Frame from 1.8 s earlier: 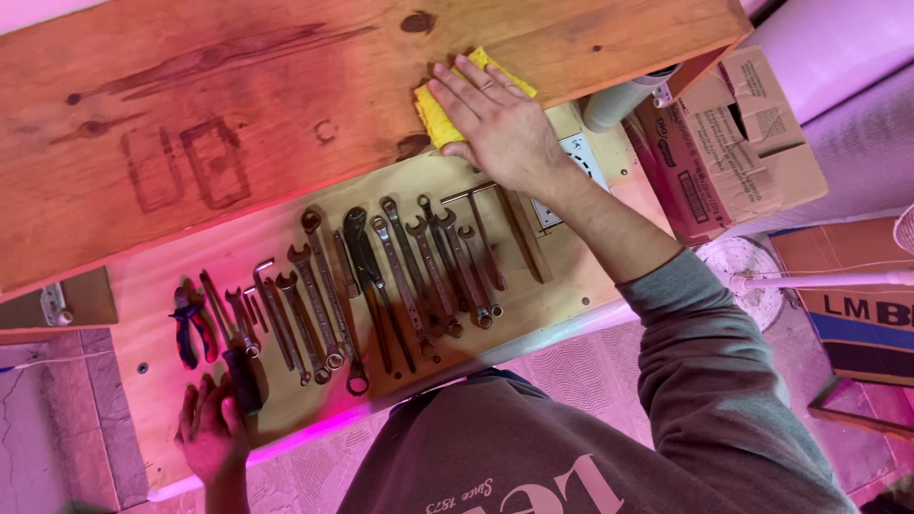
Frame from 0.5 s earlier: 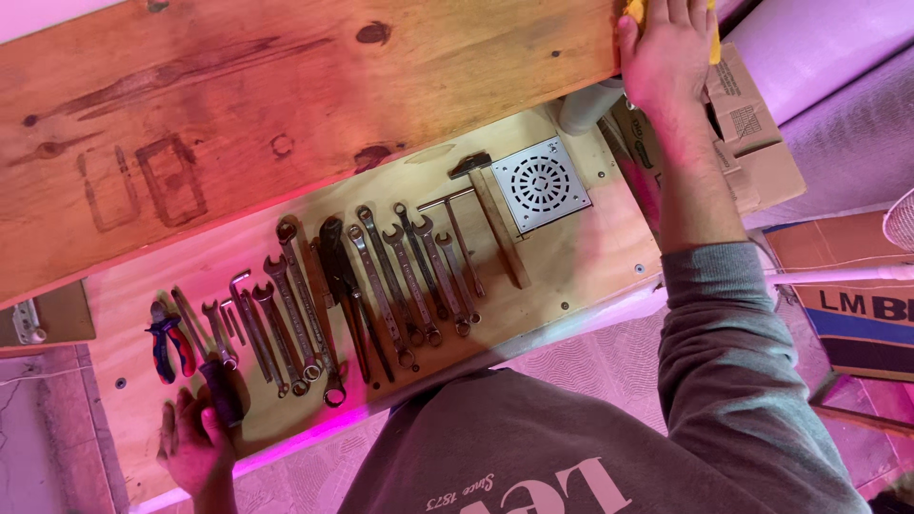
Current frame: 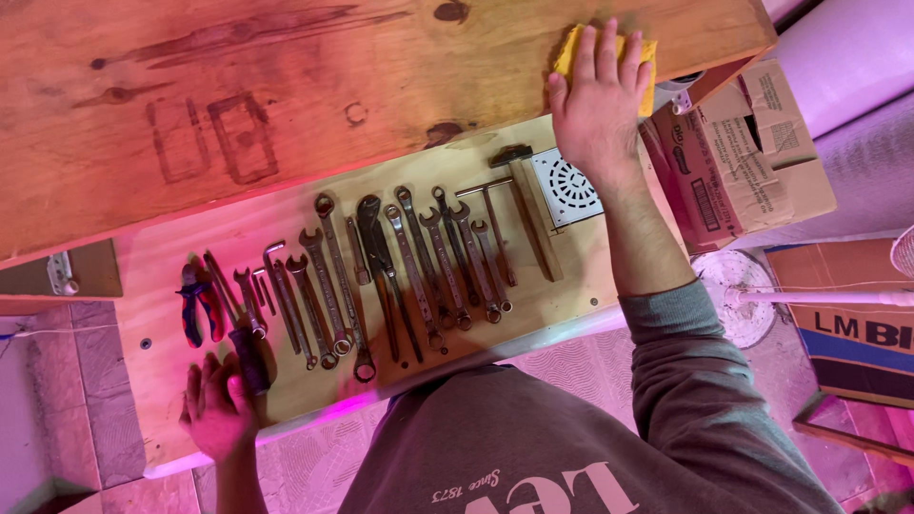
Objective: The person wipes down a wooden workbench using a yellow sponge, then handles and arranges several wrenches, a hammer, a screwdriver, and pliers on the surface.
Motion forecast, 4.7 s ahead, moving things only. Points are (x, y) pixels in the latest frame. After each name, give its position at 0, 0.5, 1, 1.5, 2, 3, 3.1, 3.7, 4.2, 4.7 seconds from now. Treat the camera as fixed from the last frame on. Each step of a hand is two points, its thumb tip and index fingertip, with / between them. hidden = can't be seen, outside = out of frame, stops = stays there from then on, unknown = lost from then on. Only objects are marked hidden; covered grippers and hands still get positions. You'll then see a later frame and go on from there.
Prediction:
yellow sponge: (606, 69) (458, 106) (278, 153) (58, 198) (15, 202) (188, 165) (230, 154) (477, 98) (682, 58) (543, 262)
left hand: (237, 376)/(228, 357) (226, 378)/(220, 361) (220, 381)/(208, 369) (213, 383)/(202, 367) (211, 386)/(201, 373) (213, 383)/(211, 365) (216, 382)/(211, 364) (229, 378)/(224, 360) (294, 336)/(284, 328) (492, 321)/(470, 289)
right hand: (556, 71)/(591, 27) (395, 133)/(416, 78) (214, 211)/(190, 149) (1, 283)/outside outside (150, 237)/(88, 181) (191, 223)/(139, 165) (435, 155)/(430, 89) (640, 88)/(661, 33) (570, 239)/(557, 239)

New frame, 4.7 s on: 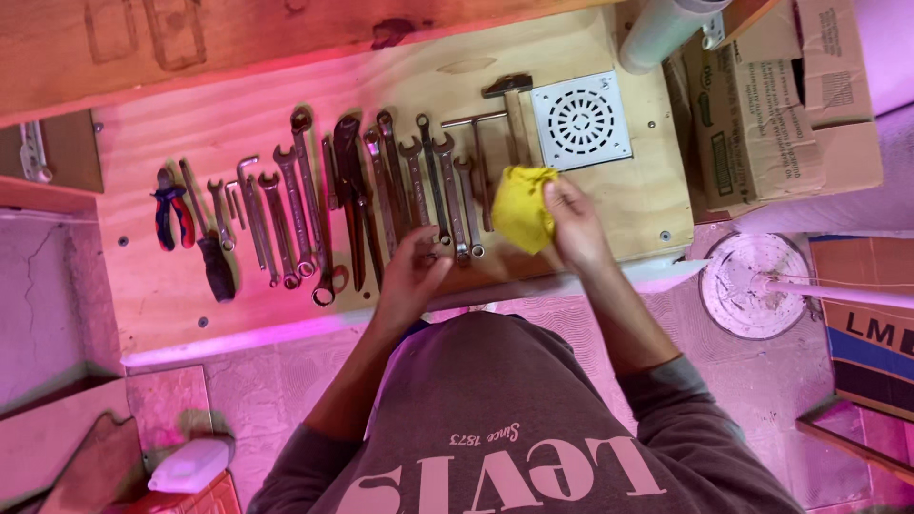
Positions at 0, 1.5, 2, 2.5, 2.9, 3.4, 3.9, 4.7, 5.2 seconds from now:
yellow sponge: (524, 207) (459, 269) (606, 176) stops
left hand: (453, 261)/(436, 225) (429, 263)/(437, 257) (427, 274)/(432, 272) (426, 277)/(430, 274) (397, 275)/(403, 272) (308, 270)/(255, 236) (316, 270)/(269, 237) (315, 271)/(275, 238) (302, 265)/(267, 237)
right hand: (549, 180)/(535, 179) (473, 282)/(474, 261) (597, 208)/(614, 187) (510, 194)/(541, 163) (516, 183)/(537, 161) (502, 192)/(530, 159) (484, 205)/(516, 169) (508, 202)/(536, 173) (527, 191)/(545, 177)

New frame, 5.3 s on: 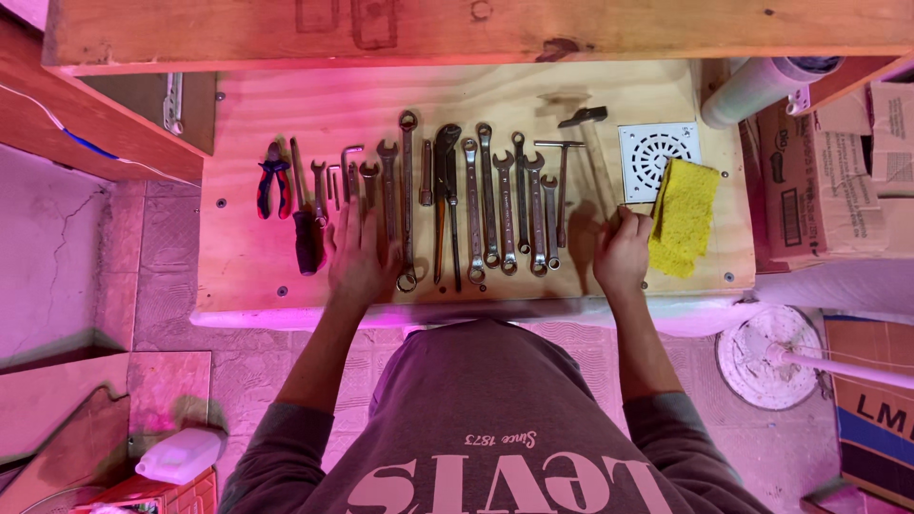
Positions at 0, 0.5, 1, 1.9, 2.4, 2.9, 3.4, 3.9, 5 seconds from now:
wooden-handled hammer: (598, 171) (472, 211) (475, 146) (466, 24) (471, 6) (471, 10) (477, 31) stops
T-handle socket wrench: (563, 193) (563, 193) (563, 193) (563, 193) (563, 193) (563, 193) (563, 193) (565, 187) (409, 77)
left hand: (398, 240)/(374, 208) (403, 199)/(417, 182) (404, 75)/(427, 82) (475, 109)/(460, 72) (474, 62)/(466, 30) (479, 54)/(468, 27) (503, 183)/(514, 173) (537, 286)/(540, 284) (416, 186)/(429, 183)
right hand: (603, 225)/(622, 208) (519, 256)/(519, 232) (517, 246)/(492, 237) (455, 173)/(476, 100) (449, 129)/(475, 59) (451, 133)/(483, 69) (558, 223)/(568, 221) (559, 222)/(570, 218) (402, 138)/(412, 127)

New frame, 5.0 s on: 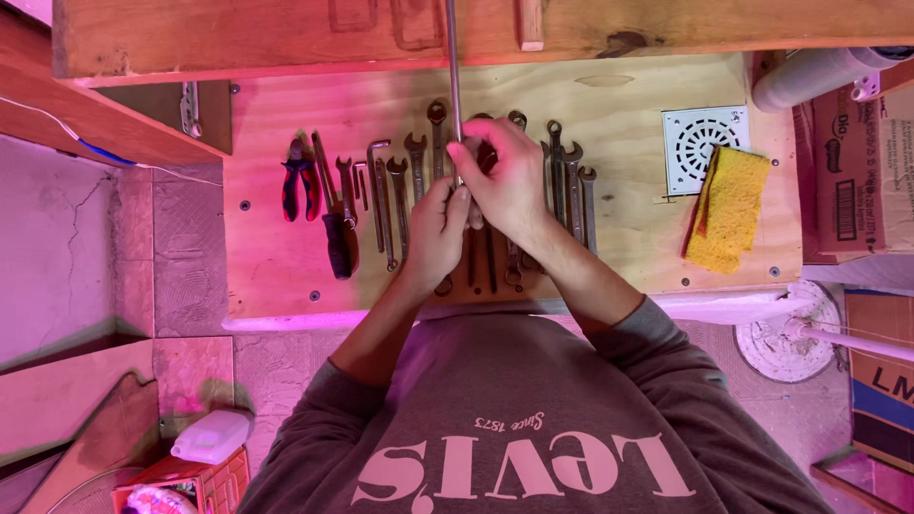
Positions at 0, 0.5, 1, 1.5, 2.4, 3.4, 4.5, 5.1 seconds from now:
T-handle socket wrench: (453, 71) (446, 34) (459, 16) outside hidden outside stops
dark pipe wrench pliers: (481, 236) (481, 236) (481, 236) (481, 236) (482, 190) (495, 183) (634, 13) outside
left hand: (462, 191)/(473, 186) (444, 111)/(448, 121) (446, 110)/(434, 79) (452, 112)/(433, 68) (487, 200)/(474, 176) (511, 220)/(506, 201) (561, 164)/(572, 152) (537, 223)/(542, 216)
right hand: (452, 144)/(462, 132) (470, 129)/(443, 91) (485, 76)/(459, 35) (470, 36)/(451, 4) (494, 181)/(492, 167) (515, 292)/(517, 290) (614, 116)/(586, 126) (583, 64)/(594, 39)

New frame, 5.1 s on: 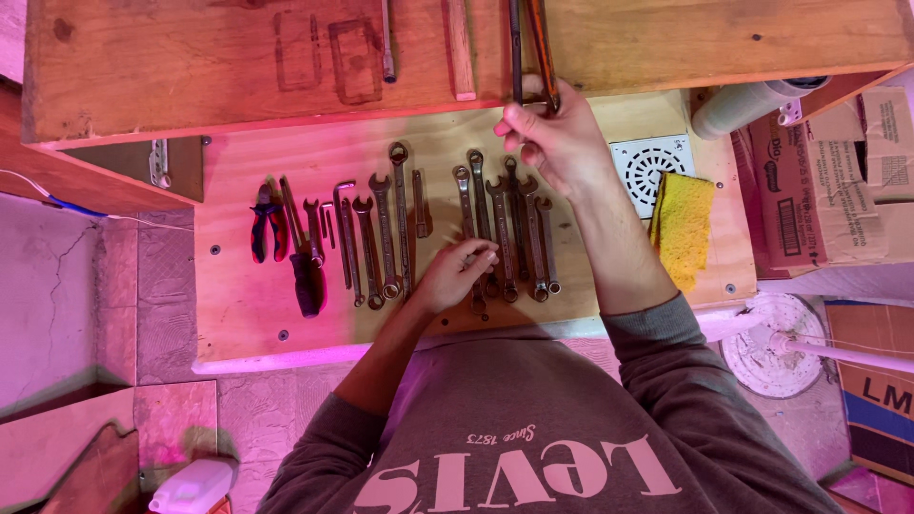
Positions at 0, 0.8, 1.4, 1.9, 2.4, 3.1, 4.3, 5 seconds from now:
dark pipe wrench pliers: (528, 36) (531, 46) (538, 67) stops
shiny ring wrench: (468, 228) (468, 228) (468, 228) (476, 233) (408, 187) (324, 114) (327, 70) (327, 70)
left hand: (491, 255)/(497, 248) (494, 259)/(498, 254) (490, 274)/(467, 261) (488, 260)/(477, 248) (438, 252)/(421, 240) (317, 161)/(332, 149) (376, 294)/(378, 288) (418, 253)/(403, 239)
right hand: (507, 112)/(520, 89) (504, 97)/(556, 43) (512, 232)/(508, 228) (490, 285)/(492, 278) (437, 300)/(435, 279) (337, 203)/(344, 173) (322, 139)/(332, 103) (376, 314)/(404, 296)

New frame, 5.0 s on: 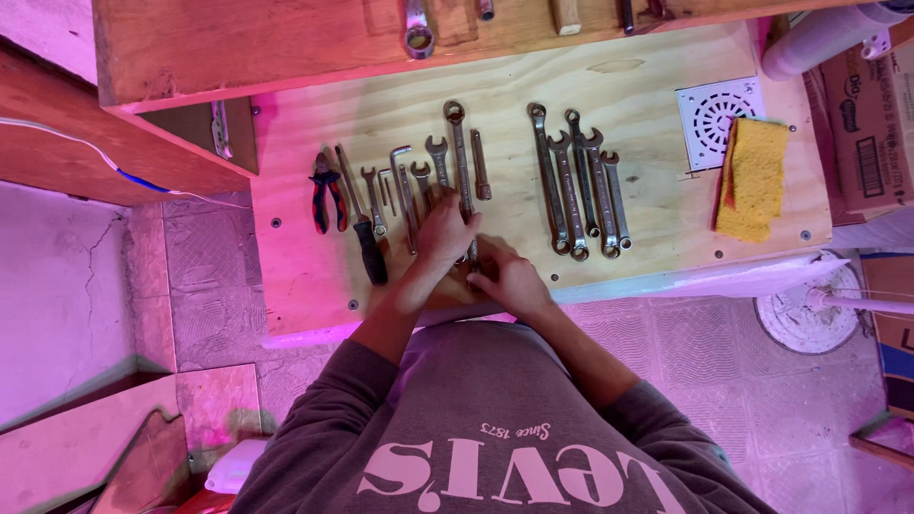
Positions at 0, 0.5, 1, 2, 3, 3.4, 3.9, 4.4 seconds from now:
long ring wrench: (463, 186) (477, 181) (562, 120) outside outside outside stops
dark ring wrench: (548, 177) (548, 177) (548, 177) (548, 177) (548, 177) (549, 165) (550, 198) (508, 241)
left hand: (480, 215)/(462, 202) (494, 225)/(480, 213) (589, 179)/(578, 165) (635, 180)/(630, 174) (594, 205)/(584, 203) (571, 208)/(547, 200) (550, 222)/(543, 210) (455, 265)/(468, 250)
right hand: (454, 275)/(477, 257) (476, 292)/(490, 267) (574, 251)/(565, 259) (848, 43)/(796, 66) outside (643, 173)/(641, 192) (610, 180)/(609, 153) (559, 220)/(555, 209)

